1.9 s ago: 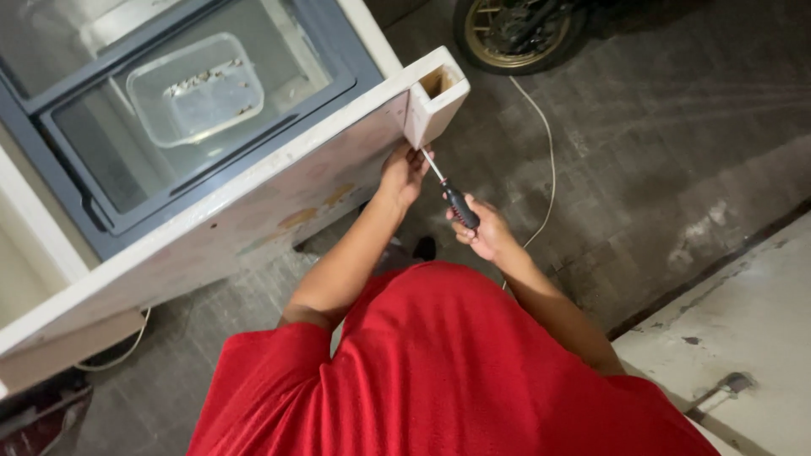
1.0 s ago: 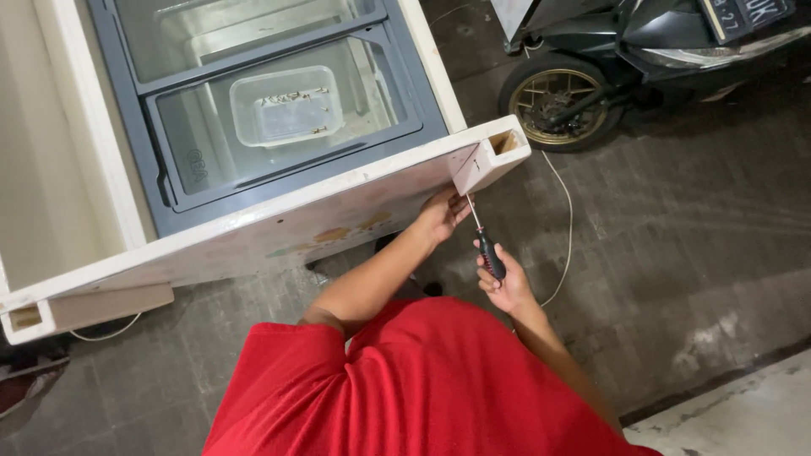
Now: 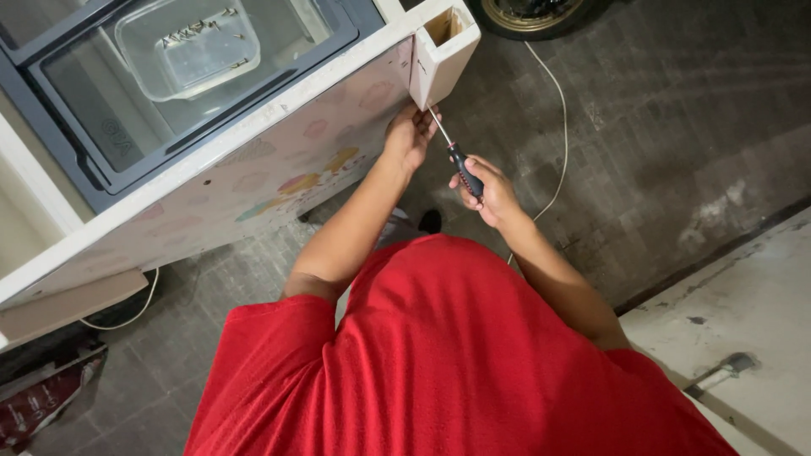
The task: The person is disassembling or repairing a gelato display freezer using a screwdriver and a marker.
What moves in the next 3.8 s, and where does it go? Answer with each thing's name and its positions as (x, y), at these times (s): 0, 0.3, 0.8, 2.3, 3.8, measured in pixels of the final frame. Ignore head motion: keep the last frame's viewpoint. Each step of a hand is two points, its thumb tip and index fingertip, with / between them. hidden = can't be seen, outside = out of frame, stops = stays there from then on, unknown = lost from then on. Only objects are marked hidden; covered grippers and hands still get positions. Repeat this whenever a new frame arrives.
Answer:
right hand: (471, 160)/(455, 160) (473, 158)/(454, 160) (465, 159)/(449, 156) (474, 168)/(452, 168) (454, 185)/(447, 173)

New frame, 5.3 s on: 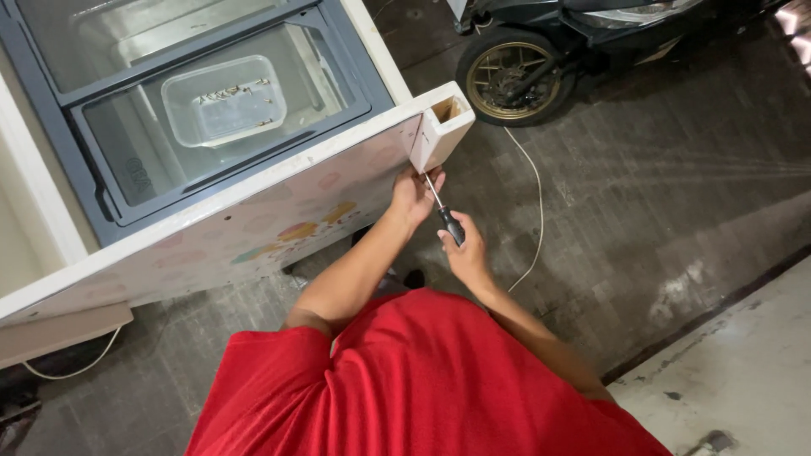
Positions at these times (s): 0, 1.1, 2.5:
black-handled screwdriver: (445, 213) (451, 221) (473, 235)
right hand: (443, 229)/(448, 213) (449, 244)/(456, 223) (472, 252)/(476, 237)

